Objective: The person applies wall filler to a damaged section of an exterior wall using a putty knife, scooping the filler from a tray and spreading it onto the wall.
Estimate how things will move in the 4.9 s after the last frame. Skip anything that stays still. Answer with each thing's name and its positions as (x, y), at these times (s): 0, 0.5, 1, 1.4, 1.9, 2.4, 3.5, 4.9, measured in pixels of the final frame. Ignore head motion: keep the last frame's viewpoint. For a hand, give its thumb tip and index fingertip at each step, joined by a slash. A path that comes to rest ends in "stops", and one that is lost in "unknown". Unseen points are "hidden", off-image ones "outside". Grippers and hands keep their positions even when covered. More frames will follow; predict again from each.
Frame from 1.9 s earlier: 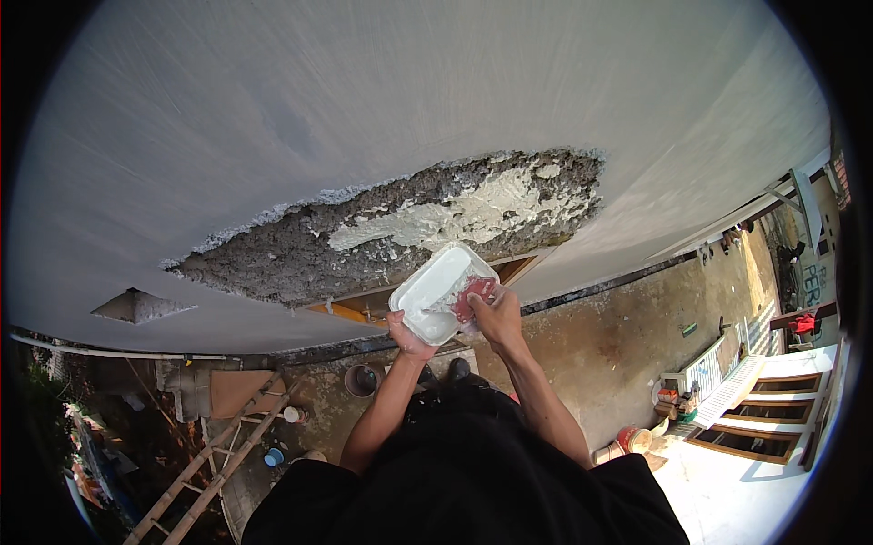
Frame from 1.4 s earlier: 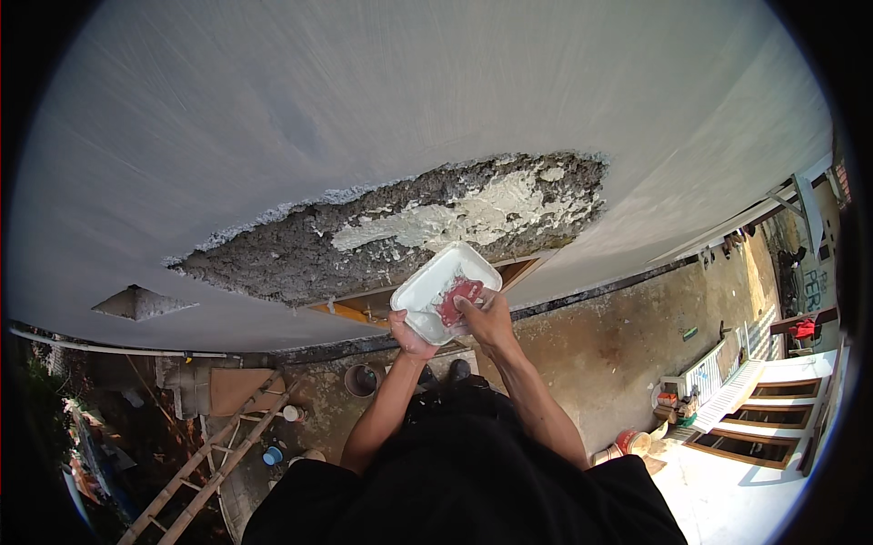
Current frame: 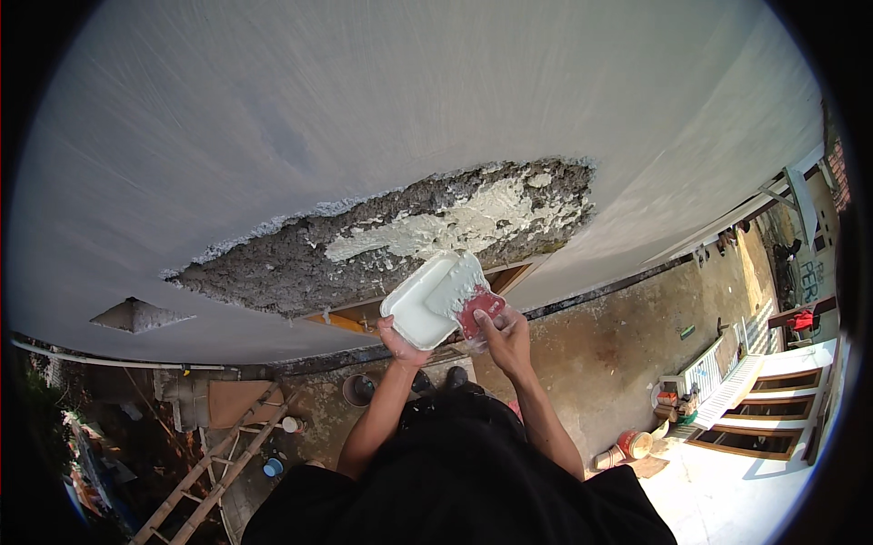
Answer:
white rectangular filler tray: (430, 300) (430, 301) (429, 303) (422, 305) (421, 303) hidden (415, 309) (433, 306)
red putty knife: (471, 302) (474, 299) (513, 287) (558, 217) (524, 200) (548, 266) (531, 255) (471, 316)
right hand: (479, 313)/(476, 308) (488, 309)/(483, 305) (521, 297)/(518, 292) (546, 215)/(544, 220) (498, 212)/(506, 213) (550, 269)/(548, 266) (532, 264)/(530, 264) (480, 317)/(475, 320)

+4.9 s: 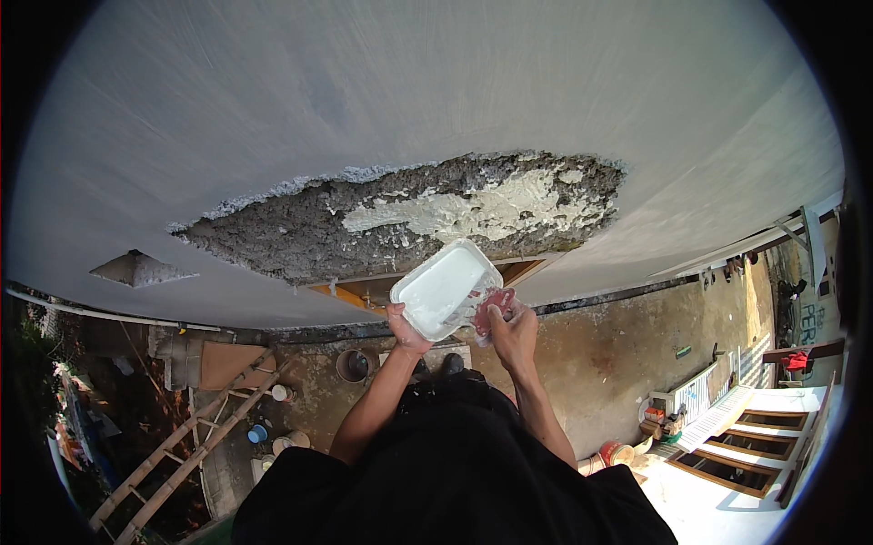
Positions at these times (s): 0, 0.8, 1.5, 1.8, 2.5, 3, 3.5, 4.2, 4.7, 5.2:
red putty knife: (484, 304) (479, 295) (467, 299) (462, 294) (464, 293) (466, 294) (471, 296) (482, 284) (488, 290) (555, 241)
right hand: (493, 306)/(487, 309) (487, 294)/(485, 294) (475, 304)/(472, 303) (469, 300)/(466, 297) (470, 298)/(465, 294) (472, 301)/(467, 298) (477, 306)/(472, 305) (494, 298)/(488, 296) (500, 302)/(496, 298) (562, 251)/(557, 249)

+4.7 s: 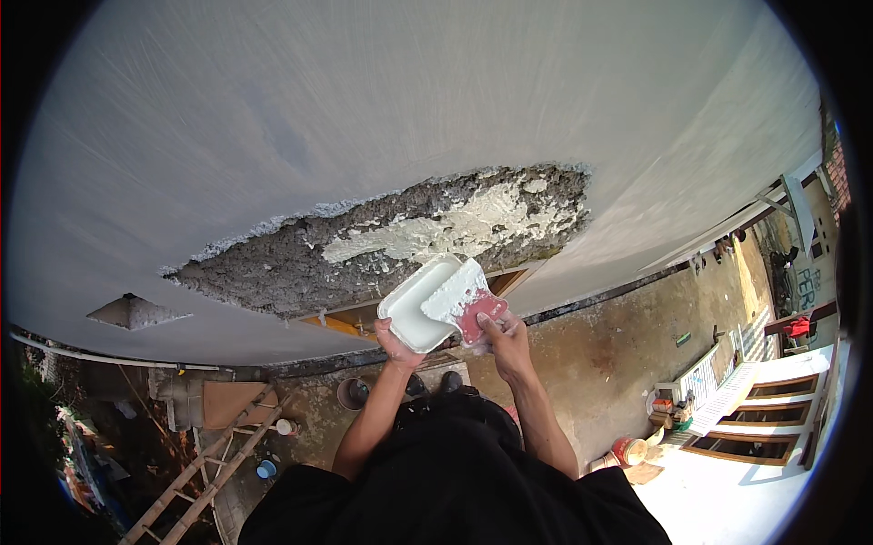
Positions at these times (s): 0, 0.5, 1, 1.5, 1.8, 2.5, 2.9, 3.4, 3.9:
red putty knife: (468, 305) (527, 251) (548, 188) (574, 246) (530, 254) (529, 227) (529, 201) (546, 238) (480, 292)
left hand: (385, 316)/(414, 287) (390, 317)/(416, 287) (388, 319)/(412, 288) (381, 319)/(404, 289) (375, 320)/(397, 291) stops
right hand: (481, 316)/(477, 312) (535, 259)/(530, 258) (559, 169)/(554, 174) (581, 254)/(575, 251) (535, 259)/(532, 257) (533, 218)/(530, 218) (535, 186)/(531, 190) (554, 244)/(548, 244) (492, 298)/(489, 298)

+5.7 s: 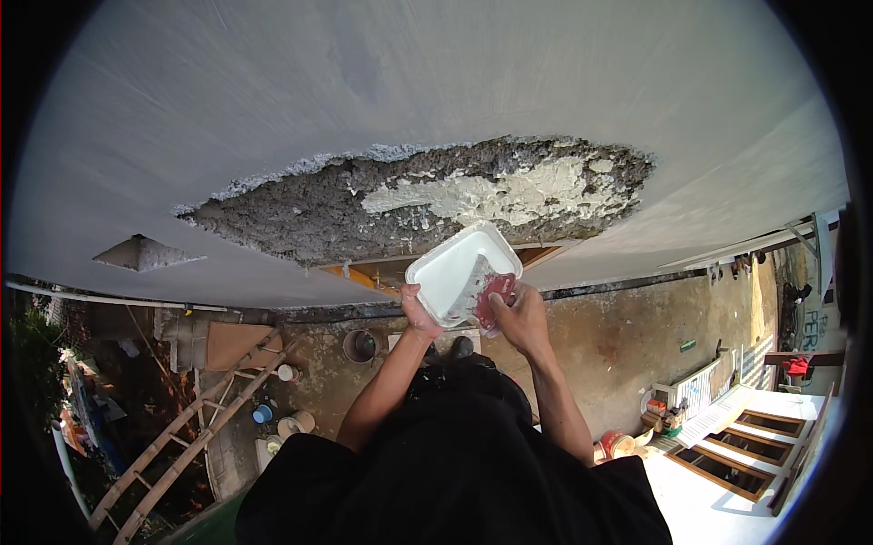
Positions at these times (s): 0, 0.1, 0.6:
right hand: (496, 295)/(493, 296) (492, 298)/(490, 297) (480, 287)/(479, 281)

